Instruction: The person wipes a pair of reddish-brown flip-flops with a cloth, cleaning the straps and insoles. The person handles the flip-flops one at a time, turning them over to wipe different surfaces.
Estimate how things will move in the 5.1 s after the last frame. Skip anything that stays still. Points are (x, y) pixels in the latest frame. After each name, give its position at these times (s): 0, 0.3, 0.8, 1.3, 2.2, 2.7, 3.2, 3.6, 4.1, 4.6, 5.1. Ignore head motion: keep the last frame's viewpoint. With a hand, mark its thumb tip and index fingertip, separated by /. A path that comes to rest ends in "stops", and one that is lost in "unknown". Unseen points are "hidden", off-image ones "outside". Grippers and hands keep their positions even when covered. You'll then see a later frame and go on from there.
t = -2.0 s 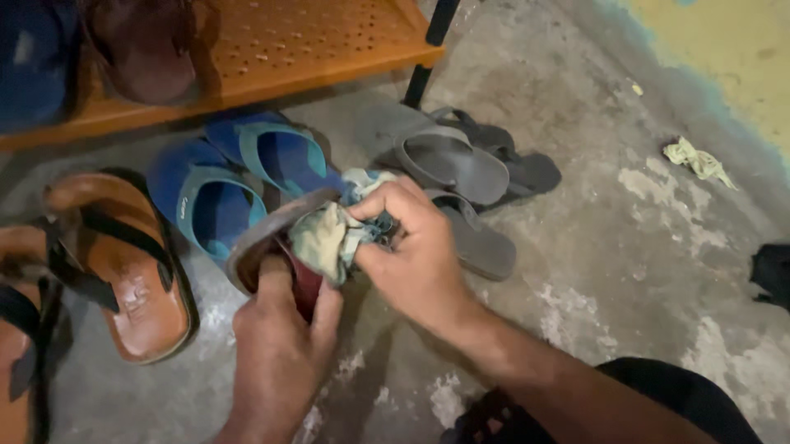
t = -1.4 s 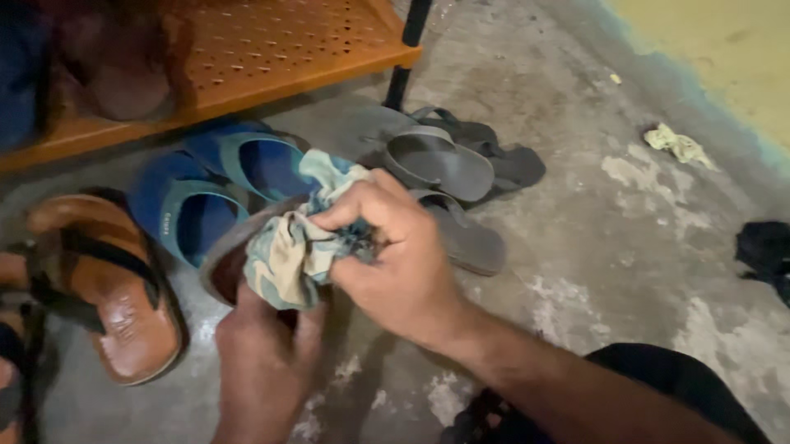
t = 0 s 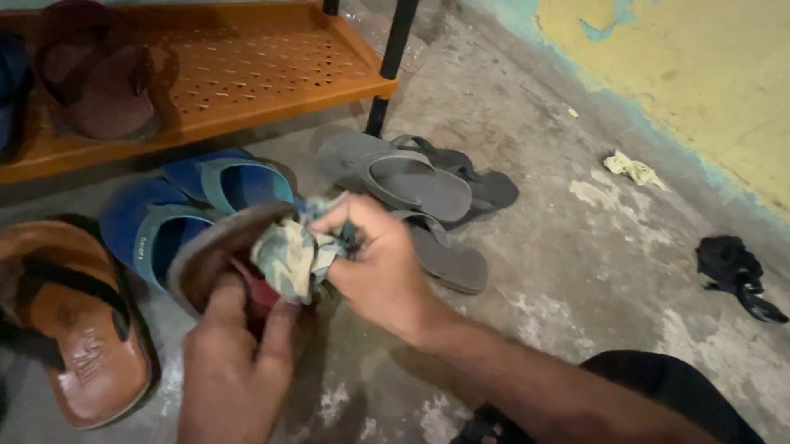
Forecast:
reddish-brown flip-flop: (242, 269) (254, 275) (252, 270) (235, 267) (223, 254) (223, 251) (232, 251) (224, 250) (239, 255) (265, 241) (280, 239)
blue-green and cream patterned cloth: (300, 253) (310, 258) (303, 250) (308, 245) (290, 249) (288, 245) (290, 247) (294, 251) (297, 264) (301, 290) (314, 297)
left hand: (291, 301)/(264, 287) (292, 307)/(268, 300) (296, 303)/(271, 296) (274, 295)/(268, 285) (287, 292)/(264, 272) (284, 291)/(256, 269) (279, 289)/(258, 262) (280, 298)/(264, 273) (287, 312)/(266, 277) (284, 315)/(271, 297) (303, 314)/(276, 304)
right hand: (317, 254)/(312, 232) (324, 259)/(321, 238) (309, 258)/(301, 233) (312, 243)/(313, 229) (328, 249)/(306, 234) (320, 248)/(304, 229) (321, 246)/(306, 222) (306, 260)/(305, 231) (296, 278)/(311, 256) (289, 296)/(287, 273) (294, 287)/(306, 247)

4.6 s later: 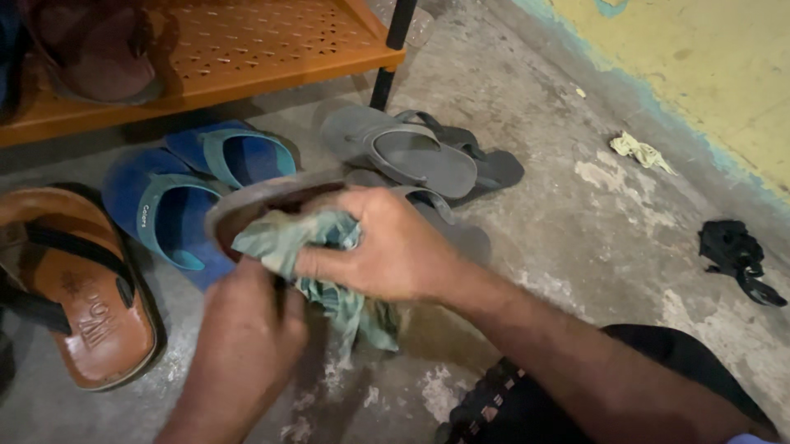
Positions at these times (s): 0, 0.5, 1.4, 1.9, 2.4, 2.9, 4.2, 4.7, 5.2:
reddish-brown flip-flop: (278, 210) (294, 207) (279, 260) (241, 286) (240, 272) (230, 285) (212, 279) (206, 277) (194, 275)
blue-green and cream patterned cloth: (315, 257) (327, 264) (337, 276) (307, 307) (311, 302) (305, 312) (321, 295) (334, 287) (288, 269)
left hand: (296, 283)/(283, 266) (315, 281)/(289, 270) (240, 248)/(286, 262) (218, 268)/(219, 265) (227, 261)/(244, 265) (226, 266)/(212, 260) (244, 260)/(197, 256) (247, 261)/(170, 261) (244, 265)/(185, 259)
right hand: (303, 261)/(301, 240) (307, 253)/(319, 215) (356, 211)/(333, 226) (316, 255)/(289, 273) (327, 253)/(292, 273) (310, 264)/(289, 279) (326, 263)/(315, 275) (336, 252)/(333, 239) (308, 263)/(290, 239)

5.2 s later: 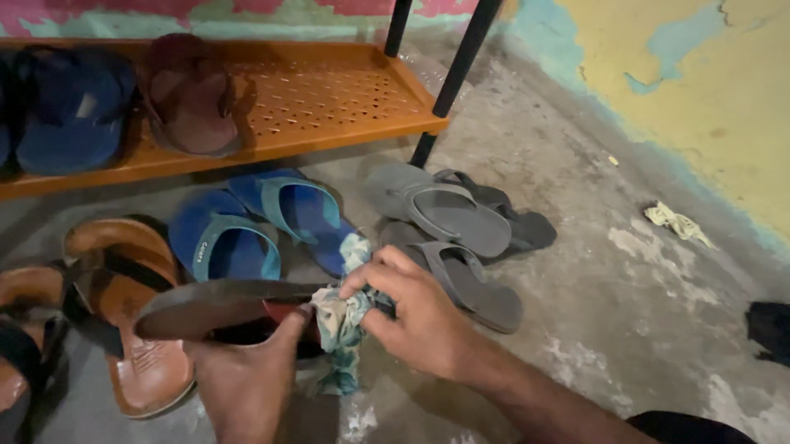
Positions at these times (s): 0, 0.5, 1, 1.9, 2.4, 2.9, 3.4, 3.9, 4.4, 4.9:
reddish-brown flip-flop: (253, 316) (238, 313) (242, 299) (244, 285) (276, 314) (311, 340) (285, 331) (255, 347) (241, 357) (245, 362)
blue-green and cream patterned cloth: (342, 318) (326, 329) (345, 338) (363, 337) (354, 317) (360, 332) (339, 328) (312, 341) (264, 288) (256, 332)
left hand: (298, 309)/(246, 299) (291, 313)/(194, 340) (299, 300)/(192, 317) (304, 308)/(175, 319) (301, 329)/(261, 336) (329, 360)/(263, 331) (287, 317)/(256, 332) (234, 322)/(233, 345) (231, 342)/(205, 349) (230, 371)/(228, 342)
right hand: (360, 313)/(346, 290) (354, 351)/(320, 312) (357, 327)/(337, 300) (375, 311)/(360, 287) (357, 300)/(341, 284) (377, 338)/(356, 324) (351, 335)/(331, 320) (322, 347)/(290, 286) (292, 270)/(258, 208) (262, 372)/(262, 335)

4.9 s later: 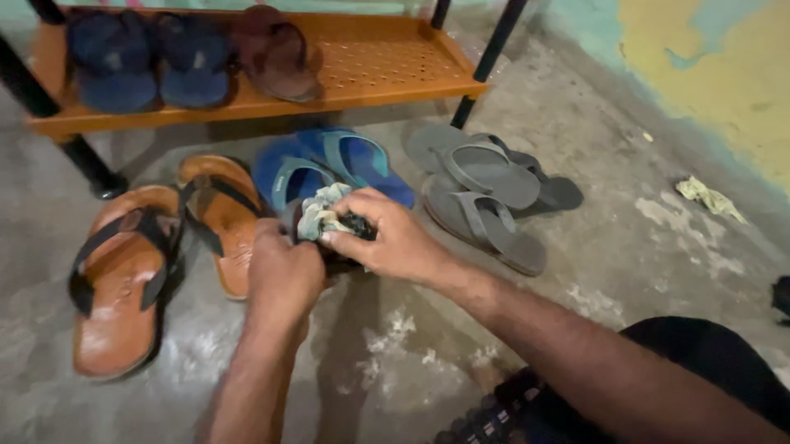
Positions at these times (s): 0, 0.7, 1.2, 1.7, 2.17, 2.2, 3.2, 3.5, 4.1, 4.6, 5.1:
reddish-brown flip-flop: (318, 241) (389, 203) (375, 213) (369, 213) (369, 210) (369, 209) (379, 210) (393, 212) (382, 214) (399, 221) (419, 153)
blue-green and cream patterned cloth: (328, 216) (374, 182) (370, 202) (389, 202) (385, 206) (383, 204) (402, 207) (369, 216) (390, 213) (419, 217) (424, 203)
left hand: (309, 243)/(305, 227) (351, 222)/(347, 200) (337, 244)/(332, 215) (344, 240)/(329, 217) (339, 236)/(331, 219) (340, 236)/(332, 220) (347, 240)/(335, 219) (344, 248)/(341, 232) (351, 241)/(346, 232) (393, 253)/(366, 251) (340, 205)/(302, 195)
right hand: (332, 244)/(332, 220) (391, 223)/(369, 198) (384, 228)/(365, 206) (397, 225)/(378, 206) (389, 224)/(374, 206) (389, 224)/(373, 205) (406, 217)/(392, 197) (387, 247)/(365, 226) (400, 233)/(386, 210) (414, 183)/(412, 189) (427, 211)/(415, 187)

